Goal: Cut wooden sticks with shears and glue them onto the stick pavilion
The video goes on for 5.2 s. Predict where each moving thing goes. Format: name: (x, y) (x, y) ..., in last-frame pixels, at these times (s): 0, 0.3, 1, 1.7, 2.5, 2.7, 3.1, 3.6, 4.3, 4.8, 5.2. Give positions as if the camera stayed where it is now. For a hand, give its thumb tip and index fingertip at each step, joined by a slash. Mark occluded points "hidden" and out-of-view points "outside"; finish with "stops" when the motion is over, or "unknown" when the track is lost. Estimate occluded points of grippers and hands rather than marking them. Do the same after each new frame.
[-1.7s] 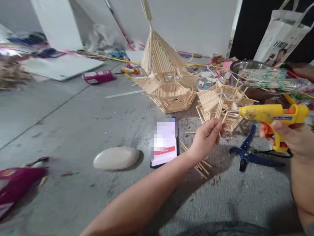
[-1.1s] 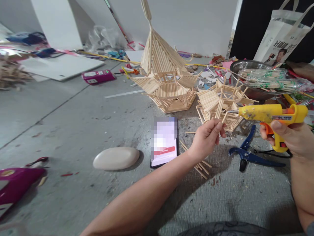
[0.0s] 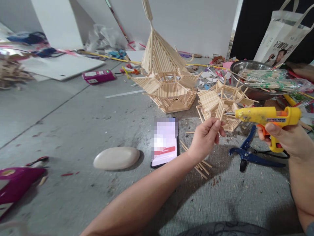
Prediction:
yellow hot glue gun: (270, 118) (261, 119) (249, 120) (250, 121) (302, 95) (297, 102) (290, 111) (286, 116) stops
short wooden stick: (221, 117) (215, 114) (215, 114) (216, 114) (217, 114) (220, 115) (226, 121) (224, 115) (223, 113) stops
left hand: (221, 121)/(223, 127) (215, 118)/(217, 124) (217, 119)/(218, 124) (218, 119)/(218, 125) (218, 119)/(220, 124) (223, 123)/(222, 126) (229, 127)/(227, 131) (226, 120)/(224, 127) (226, 118)/(224, 126) stops

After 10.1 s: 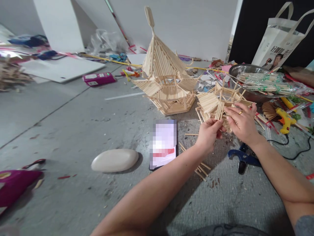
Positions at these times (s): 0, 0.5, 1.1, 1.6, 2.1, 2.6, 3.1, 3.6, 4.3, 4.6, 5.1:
left hand: (224, 119)/(222, 125) (225, 119)/(222, 125) (224, 119)/(221, 125) (224, 119)/(221, 125) (224, 119)/(221, 124) (224, 119)/(222, 124) (222, 119)/(220, 123) (222, 118)/(222, 123) (221, 119)/(221, 123) (221, 119)/(220, 123) (215, 126)/(215, 125)

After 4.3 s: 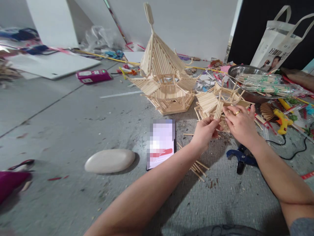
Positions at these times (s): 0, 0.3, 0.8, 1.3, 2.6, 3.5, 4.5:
left hand: (220, 119)/(219, 123) (220, 119)/(219, 123) (214, 127)/(214, 125) (208, 127)/(206, 114) (205, 127)/(205, 122) (209, 138)/(210, 126) (203, 147)/(205, 142)
right hand: (227, 119)/(221, 109) (227, 118)/(221, 109) (229, 118)/(226, 106) (232, 116)/(229, 108) (230, 121)/(231, 108) (234, 124)/(231, 112) (235, 122)/(233, 108)

